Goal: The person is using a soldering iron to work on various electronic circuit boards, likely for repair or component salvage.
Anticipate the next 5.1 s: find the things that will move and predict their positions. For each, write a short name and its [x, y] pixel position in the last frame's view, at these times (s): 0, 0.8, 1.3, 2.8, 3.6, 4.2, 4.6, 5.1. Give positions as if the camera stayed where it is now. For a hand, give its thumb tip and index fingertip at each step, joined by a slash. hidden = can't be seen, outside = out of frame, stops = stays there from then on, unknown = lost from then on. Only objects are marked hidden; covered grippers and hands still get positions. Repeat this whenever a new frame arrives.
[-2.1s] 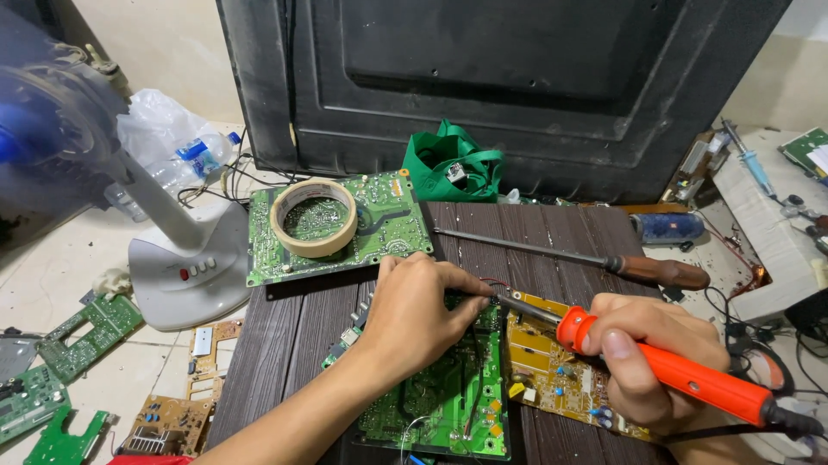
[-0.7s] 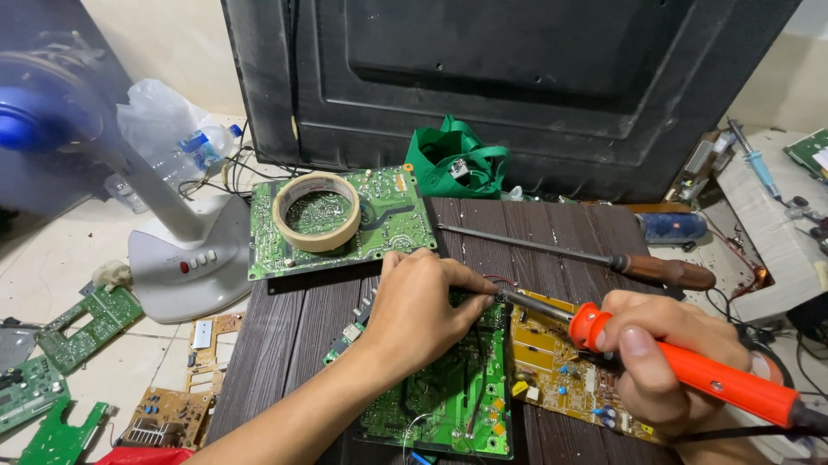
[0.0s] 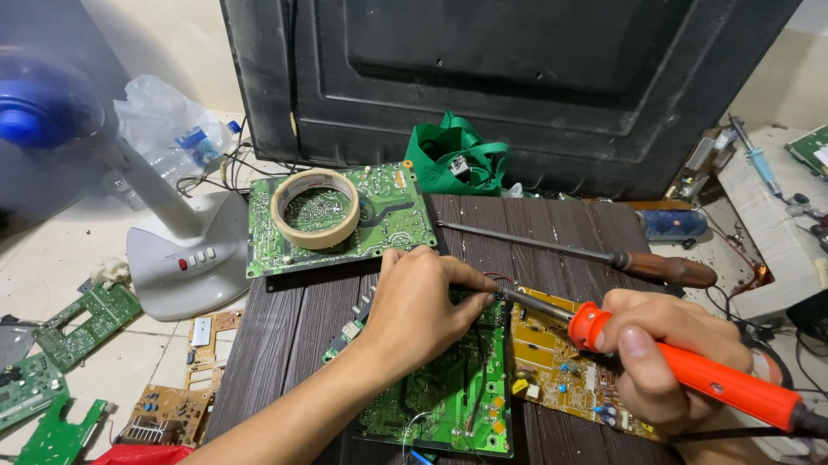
orange soldering iron: [640, 349] [650, 348] [645, 348] [645, 350] [648, 352] [660, 349] stops
left hand: [491, 298]/[493, 287] [496, 299]/[493, 288] [492, 297]/[492, 289] [492, 298]/[492, 290] [490, 299]/[492, 291] [491, 298]/[493, 291] [494, 296]/[495, 288] [456, 282]/[462, 278]
right hand: [630, 330]/[607, 341] [643, 330]/[616, 338] [633, 332]/[607, 341] [631, 335]/[607, 348] [637, 336]/[610, 343] [651, 329]/[621, 334] [655, 322]/[627, 325] [658, 323]/[624, 329]

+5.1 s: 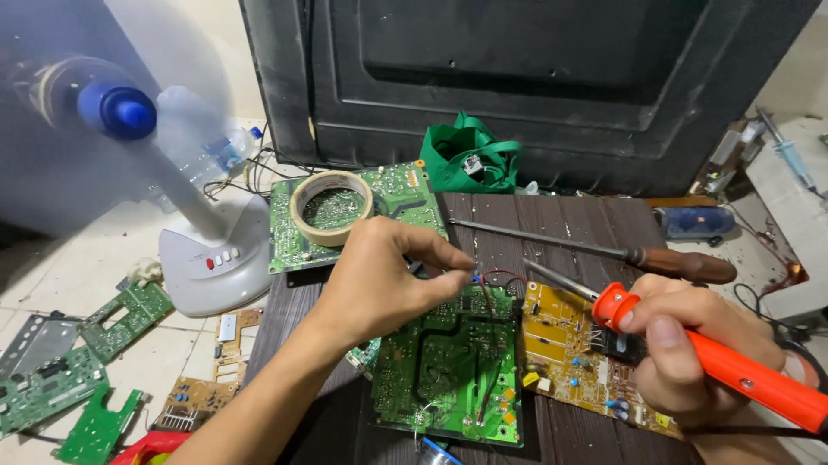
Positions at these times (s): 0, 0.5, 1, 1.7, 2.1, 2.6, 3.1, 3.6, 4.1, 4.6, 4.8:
orange soldering iron: [670, 337] [659, 347] [615, 336] [584, 327] [585, 324] [533, 296] [546, 318] [589, 359] [593, 379] [605, 369] [616, 369]
left hand: [465, 277]/[471, 272] [426, 293]/[440, 287] [415, 287]/[434, 283] [417, 285]/[426, 279] [417, 284]/[422, 278] [411, 286]/[412, 280] [415, 291]/[414, 282] [385, 345]/[380, 341] outside/[364, 456] [467, 428]/[455, 402] [485, 449]/[477, 430]
right hand: [664, 315]/[632, 322] [649, 327]/[620, 329] [600, 340]/[586, 322] [561, 329]/[556, 311] [566, 322]/[561, 305] [523, 288]/[519, 291] [533, 314]/[530, 316] [571, 357]/[557, 346] [572, 375]/[565, 370] [579, 365]/[573, 361] [593, 367]/[582, 361]

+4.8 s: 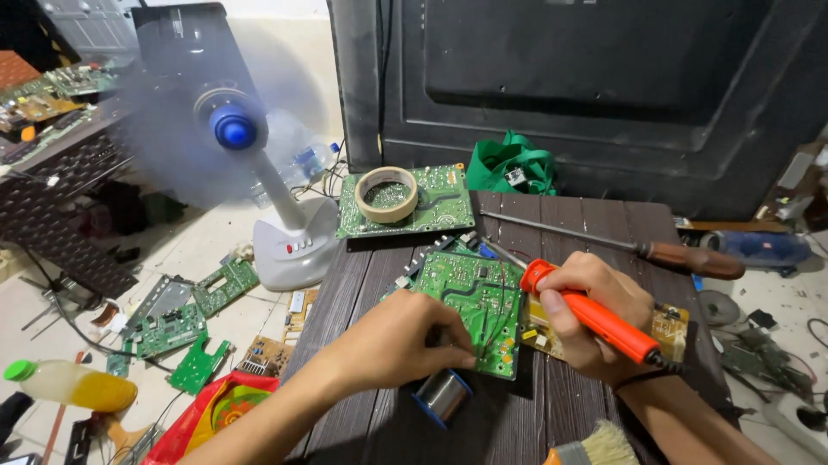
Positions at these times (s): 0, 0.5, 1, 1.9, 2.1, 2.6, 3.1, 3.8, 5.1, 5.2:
orange soldering iron: [567, 296] [567, 292] [558, 293] [540, 281] [528, 274] [576, 233] [621, 221] [623, 223] [639, 223] [631, 220]
green circuit board with yellow reverse side: [467, 310] [467, 310] [467, 310] [464, 310] [463, 311] [484, 302] [497, 318] [486, 325] [548, 359] [574, 363]
small blue capacitor: hidden [385, 374] [385, 374] hidden hidden hidden hidden hidden [561, 312] [576, 315]
left hand: [473, 362]/[470, 352] [440, 294]/[438, 301] [425, 287]/[435, 281] [384, 323]/[381, 327] [412, 287]/[399, 288] [448, 270]/[438, 276] [455, 299]/[440, 307] [509, 258]/[518, 253] [558, 319]/[560, 301] [576, 328]/[577, 306]
right hand: [548, 292]/[544, 291] [548, 288]/[544, 287] [540, 294]/[535, 284] [506, 308]/[513, 284] [492, 304]/[506, 283] [515, 280]/[551, 229] [555, 269]/[608, 222] [560, 263]/[607, 224] [595, 281]/[645, 228] [611, 286]/[644, 228]

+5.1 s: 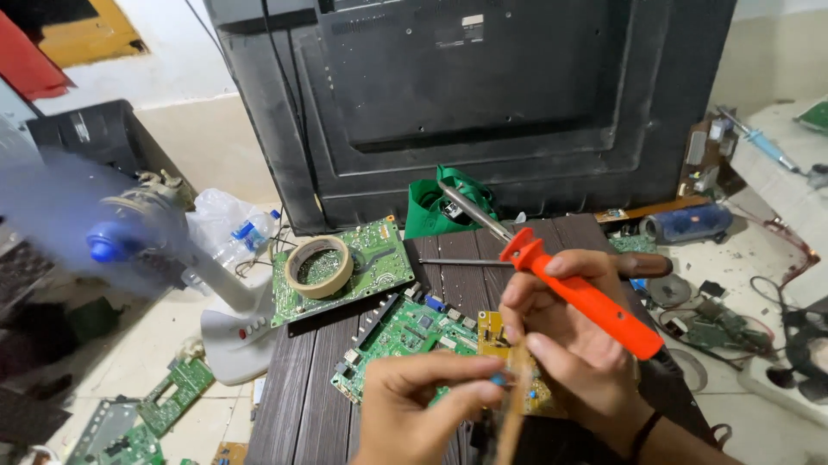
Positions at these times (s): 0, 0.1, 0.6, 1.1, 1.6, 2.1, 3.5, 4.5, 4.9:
orange soldering iron: [549, 269] [539, 270] [508, 278] [498, 280] [504, 280] [504, 279] [505, 283] stops
small blue capacitor: [498, 380] [512, 384] [516, 379] [515, 386] [522, 392] [513, 389] hidden [514, 384] [511, 384]
left hand: [499, 385]/[498, 362] [516, 394]/[513, 368] [515, 382]/[512, 368] [517, 398]/[513, 377] [520, 389]/[517, 381] [517, 399]/[512, 377] [512, 390]/[519, 382] [517, 384]/[514, 374] [511, 383]/[513, 373]
right hand: [524, 336]/[553, 275] [537, 343]/[552, 277] [532, 349]/[525, 280] [527, 353]/[517, 287] [533, 356]/[523, 287] [529, 354]/[522, 287] [531, 360]/[525, 295] [526, 365]/[535, 295] [523, 364]/[534, 296]

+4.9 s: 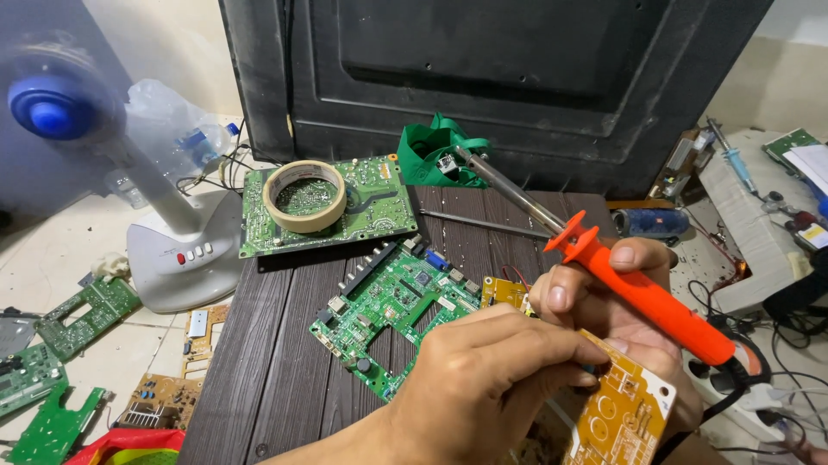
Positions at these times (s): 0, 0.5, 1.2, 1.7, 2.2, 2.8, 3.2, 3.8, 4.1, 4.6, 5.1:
orange soldering iron: [594, 257] [594, 256] [596, 255] [587, 254] [587, 252] [575, 254] [573, 259] [586, 246] [583, 242] [562, 247] [532, 250]
green circuit board with yellow reverse side: [605, 413] [604, 414] [606, 414] [602, 412] [597, 413] [571, 406] [567, 406] [521, 378] [471, 359] [480, 361] [474, 353]
small blue capacitor: [590, 369] [587, 368] hidden hidden hidden hidden [571, 347] [534, 311] hidden hidden hidden
left hand: [590, 368]/[596, 357] [586, 365]/[595, 356] [585, 368]/[596, 360] [572, 363]/[597, 359] [582, 355]/[594, 349] [572, 346]/[575, 334] [567, 346]/[569, 334] [530, 325]/[536, 297] [446, 264]/[495, 292] [476, 303]/[476, 301] [463, 294]/[444, 305]
right hand: [600, 348]/[624, 273] [590, 351]/[624, 270] [596, 352]/[624, 270] [600, 344]/[616, 267] [597, 335]/[610, 262] [601, 329]/[593, 259] [602, 322]/[587, 266] [561, 299]/[592, 248] [527, 279]/[572, 237] [506, 284]/[537, 245] [492, 280]/[510, 249]

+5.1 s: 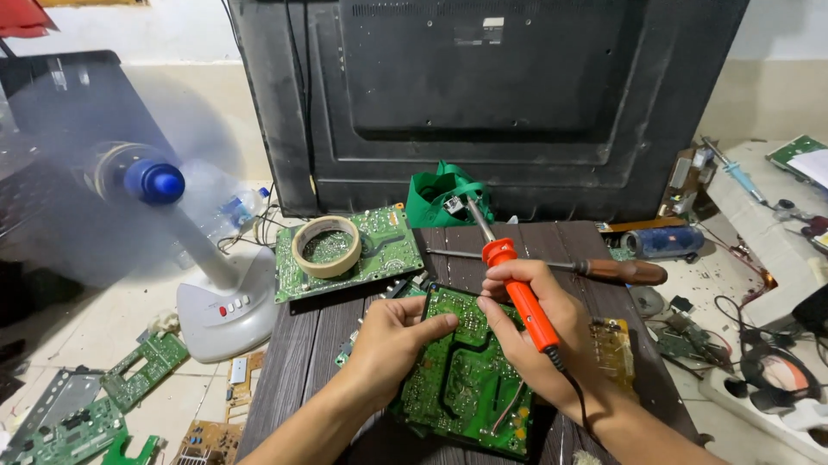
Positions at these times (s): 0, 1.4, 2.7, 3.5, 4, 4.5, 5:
orange soldering iron: [510, 275] [499, 282] [498, 287] [495, 290] [500, 288] [490, 295] [484, 301]
green circuit board with yellow reverse side: [472, 368] [478, 378] [485, 383] [485, 385] [486, 383] [488, 390] [486, 391]
left hand: [461, 319]/[444, 329] [453, 316]/[460, 304] [454, 322]/[457, 301] [456, 323]/[459, 303] [456, 324]/[461, 305] [443, 336]/[444, 309] [481, 453]/[472, 455]
right hand: [481, 304]/[491, 276] [474, 318]/[477, 284] [474, 323]/[476, 287] [472, 324]/[473, 290] [477, 320]/[479, 289] [472, 330]/[470, 297] [467, 335]/[462, 304]

